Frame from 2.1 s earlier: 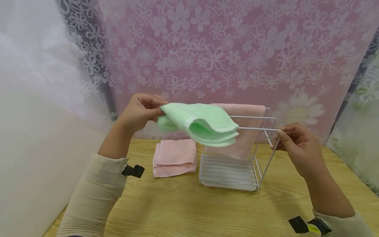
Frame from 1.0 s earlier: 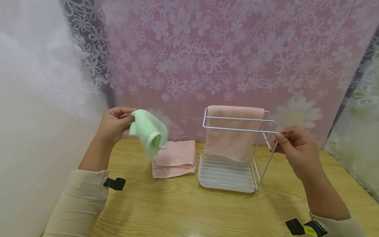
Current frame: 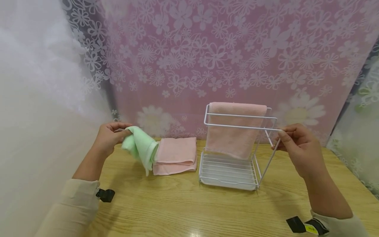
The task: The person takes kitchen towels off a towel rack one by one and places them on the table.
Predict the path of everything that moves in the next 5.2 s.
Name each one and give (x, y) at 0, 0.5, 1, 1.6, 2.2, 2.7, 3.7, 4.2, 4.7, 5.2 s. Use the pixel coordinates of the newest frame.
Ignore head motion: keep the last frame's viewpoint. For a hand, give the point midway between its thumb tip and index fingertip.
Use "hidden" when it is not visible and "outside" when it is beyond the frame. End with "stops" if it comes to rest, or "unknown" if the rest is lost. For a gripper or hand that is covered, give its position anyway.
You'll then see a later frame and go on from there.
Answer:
light green towel: (141, 148) (138, 154) (138, 168) (136, 162) (132, 155) (140, 153) (129, 154) stops
left hand: (138, 129) (136, 135) (138, 148) (138, 139) (135, 134) (141, 131) (165, 135) (175, 131) (184, 126) (196, 121)

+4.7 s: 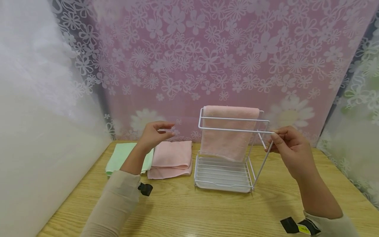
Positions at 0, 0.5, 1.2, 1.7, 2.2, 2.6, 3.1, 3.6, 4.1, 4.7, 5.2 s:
left hand: (179, 129) (191, 123) (199, 117) (207, 111) (215, 108) (220, 109) (226, 110) (229, 110) (229, 110) (230, 107) (230, 102)

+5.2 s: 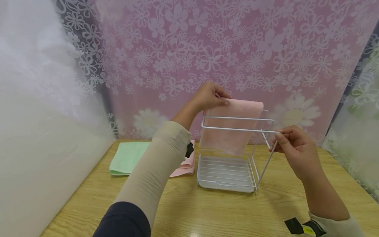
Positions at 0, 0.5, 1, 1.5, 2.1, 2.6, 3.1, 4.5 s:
pink towel with white edging: (230, 126) (231, 126) (232, 125) (234, 127) (236, 123) (237, 120) (235, 117) (218, 123)
left hand: (233, 102) (234, 100) (234, 101) (235, 107) (234, 112) (230, 115) (225, 116) (197, 124)

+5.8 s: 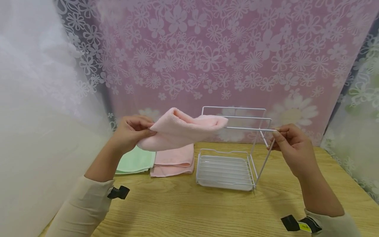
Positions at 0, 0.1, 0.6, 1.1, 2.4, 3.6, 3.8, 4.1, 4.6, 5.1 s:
pink towel with white edging: (179, 129) (176, 130) (166, 135) (159, 162) (176, 180) (159, 191) (159, 190) (156, 191) stops
left hand: (159, 130) (157, 130) (147, 132) (151, 145) (163, 165) (150, 176) (146, 174) (141, 177) (141, 176) (141, 171)

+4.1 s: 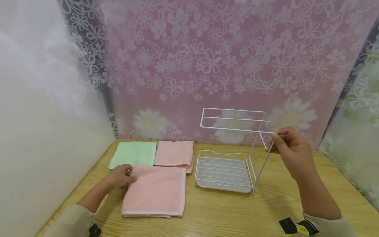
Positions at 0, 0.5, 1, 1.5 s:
left hand: (141, 177) (141, 176) (141, 171) (140, 165)
right hand: (275, 136) (273, 133) (273, 134) (276, 147)

